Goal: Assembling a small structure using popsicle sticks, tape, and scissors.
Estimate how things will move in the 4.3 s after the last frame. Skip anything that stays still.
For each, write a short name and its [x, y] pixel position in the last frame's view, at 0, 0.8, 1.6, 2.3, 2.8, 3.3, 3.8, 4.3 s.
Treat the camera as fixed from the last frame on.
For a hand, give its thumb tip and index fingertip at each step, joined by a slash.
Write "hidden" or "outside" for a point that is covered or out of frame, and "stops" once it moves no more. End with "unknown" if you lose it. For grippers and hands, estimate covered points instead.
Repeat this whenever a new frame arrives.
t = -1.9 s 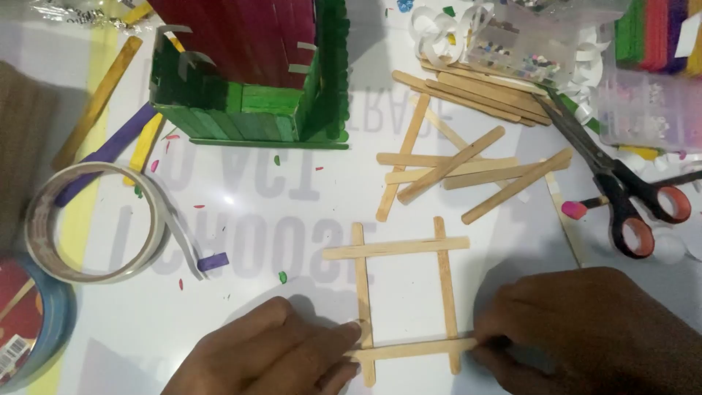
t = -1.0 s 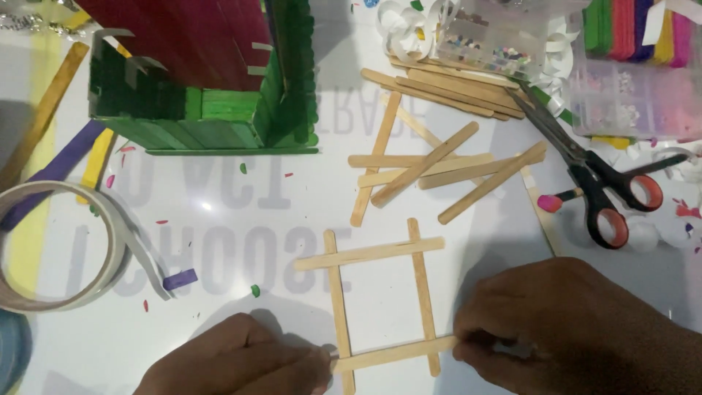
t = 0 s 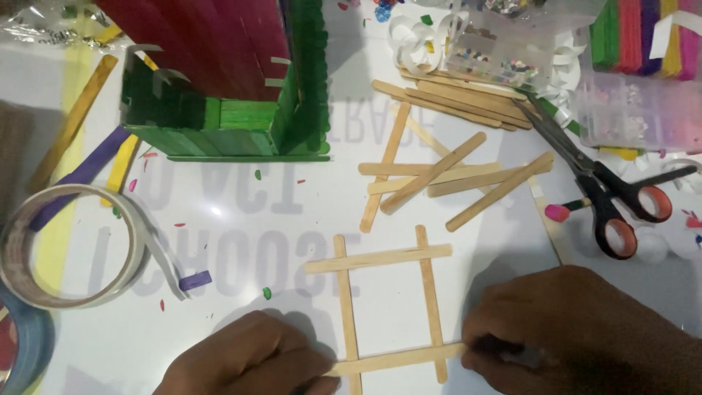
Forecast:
left hand: [335, 382]/[321, 392] [336, 380]/[315, 384] [337, 381]/[319, 384] [238, 337]/[249, 319] [117, 336]/outside [205, 313]/[220, 297] [285, 356]/[277, 343] [290, 346]/[279, 341]
right hand: [473, 361]/[504, 361] [474, 364]/[506, 362] [474, 361]/[504, 356] [584, 244]/[565, 220] [621, 183]/[622, 156] [604, 256]/[588, 256] [514, 362]/[511, 363] [504, 348]/[490, 349]

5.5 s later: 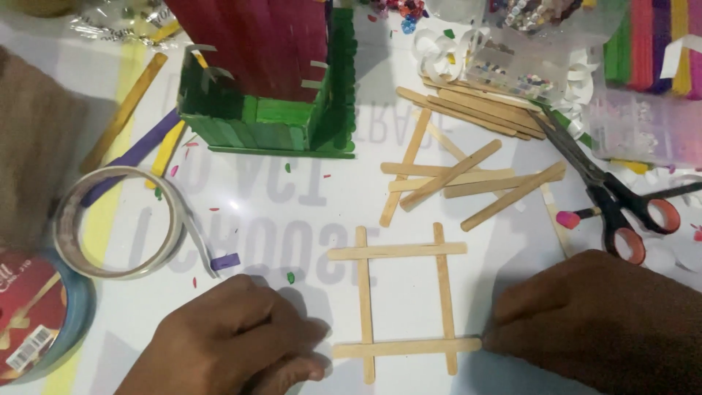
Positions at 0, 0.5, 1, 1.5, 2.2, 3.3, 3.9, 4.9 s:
left hand: [326, 361]/[321, 332] [339, 362]/[323, 337] [339, 360]/[320, 340] [339, 363]/[320, 341] [168, 212]/[198, 188] outside outside/[30, 142] [242, 178]/[219, 178]
right hand: [511, 344]/[501, 353] [505, 347]/[496, 353] [500, 350]/[493, 351] [510, 345]/[507, 362] [624, 128]/[625, 114] outside/[701, 64] outside outside

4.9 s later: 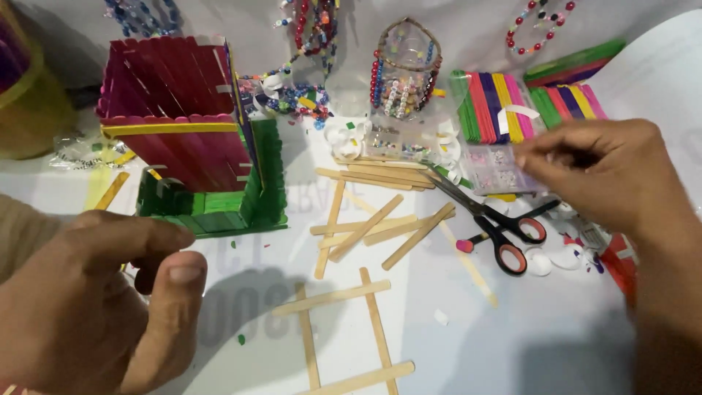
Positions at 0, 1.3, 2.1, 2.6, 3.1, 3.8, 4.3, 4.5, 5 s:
roll of white tape: [91, 309] [91, 309] [91, 309] [97, 296] [129, 309] [239, 353] [313, 384] [289, 373] [189, 334]
right hand: [520, 164]/[518, 150] [509, 160]/[513, 154] [500, 175]/[501, 169] [494, 177]/[495, 173] [468, 223]/[466, 183] [277, 350]/[282, 322] [337, 280]/[300, 270] [311, 291]/[283, 279] [480, 172]/[480, 161]

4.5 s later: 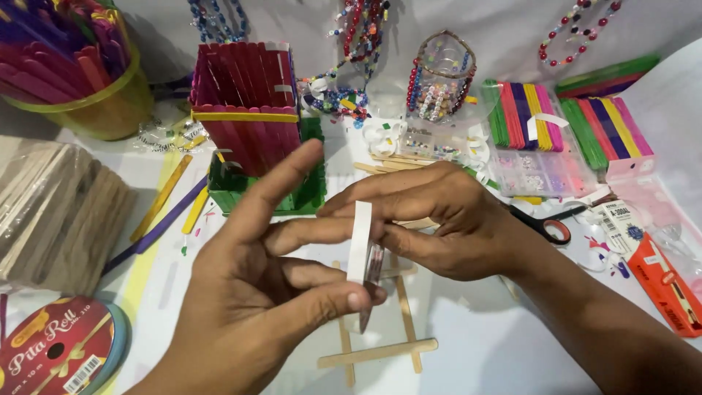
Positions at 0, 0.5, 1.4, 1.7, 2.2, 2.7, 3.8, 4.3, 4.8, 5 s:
roll of white tape: [366, 267] [316, 221] [260, 204] [253, 235] [232, 217] [200, 212] hidden hidden hidden hidden
black and red scissors: [516, 214] [516, 214] [531, 218] [610, 194] [422, 110] [392, 191] [347, 246] [352, 249] [358, 248] [358, 245]
left hand: [365, 299]/[317, 149] [320, 261]/[275, 201] [294, 212]/[248, 131] [294, 216]/[249, 116] [296, 209]/[203, 84] [291, 218]/[178, 97] [296, 238]/[313, 233] [295, 246]/[320, 245] [306, 244]/[314, 261] [307, 246]/[305, 262]
right hand: [366, 238]/[340, 233] [508, 163]/[509, 153] [567, 249]/[555, 237] [643, 249]/[605, 206] [415, 207]/[407, 155] [424, 284]/[412, 202] [393, 332]/[386, 240] [385, 328]/[374, 248] [380, 314]/[377, 253] [380, 306]/[382, 246]

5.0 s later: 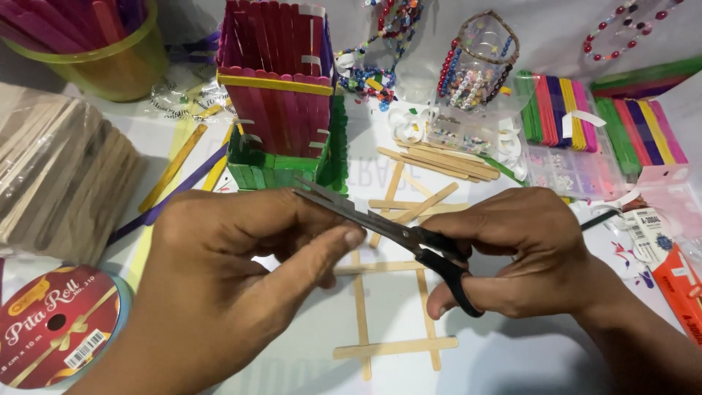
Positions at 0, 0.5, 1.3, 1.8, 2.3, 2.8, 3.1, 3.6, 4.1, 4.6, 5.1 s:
roll of white tape: hidden [256, 215] hidden hidden hidden hidden hidden [212, 279] stops
black and red scissors: [410, 238] [433, 219] [411, 240] [401, 248] [403, 242] [503, 177] [502, 182] [494, 188] stops
small piece of white tape: [361, 205] hidden hidden hidden hidden [357, 200] [366, 209] [382, 228] [422, 259] [427, 256] [432, 260]
left hand: [351, 235]/[346, 252] [276, 238]/[281, 193] [265, 253]/[257, 227] [362, 261]/[363, 228] [363, 223]/[351, 215] [343, 209]/[357, 196] [356, 222]/[366, 209] [363, 232]/[383, 232] [386, 261]/[415, 261] [391, 263]/[424, 255] [393, 272]/[432, 255]
right hand: [411, 303]/[419, 240] [432, 298]/[442, 215] [446, 260]/[427, 229] [448, 261]/[431, 222] [463, 260]/[445, 210] [552, 213]/[542, 176] [537, 230]/[541, 189] [540, 217]/[527, 181] [446, 254]/[436, 248] [430, 256]/[433, 254] [431, 261]/[438, 258]

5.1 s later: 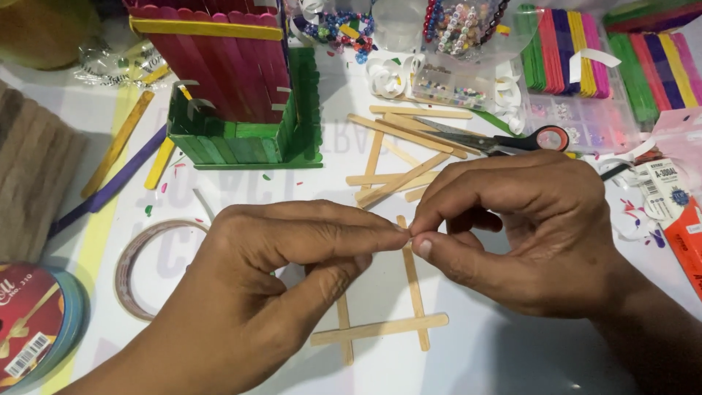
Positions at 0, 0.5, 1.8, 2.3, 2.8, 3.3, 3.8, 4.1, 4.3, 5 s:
small piece of white tape: [410, 238] [435, 237] [419, 317] stops
left hand: [361, 257]/[408, 233] [407, 299]/[395, 228] [378, 347]/[327, 362] [368, 351]/[328, 365] [369, 359]/[324, 372] [368, 360]/[324, 376] [371, 361]/[324, 374] [370, 361]/[323, 374] [372, 357]/[323, 375] [368, 361]/[320, 376]
right hand: [411, 239]/[419, 235] [444, 234]/[454, 244] [433, 319]/[440, 334] [444, 322]/[441, 333] [437, 327]/[441, 333] [434, 325]/[439, 335] [442, 326]/[440, 331] [438, 330]/[439, 338] [440, 332]/[442, 335] [427, 314]/[465, 313]

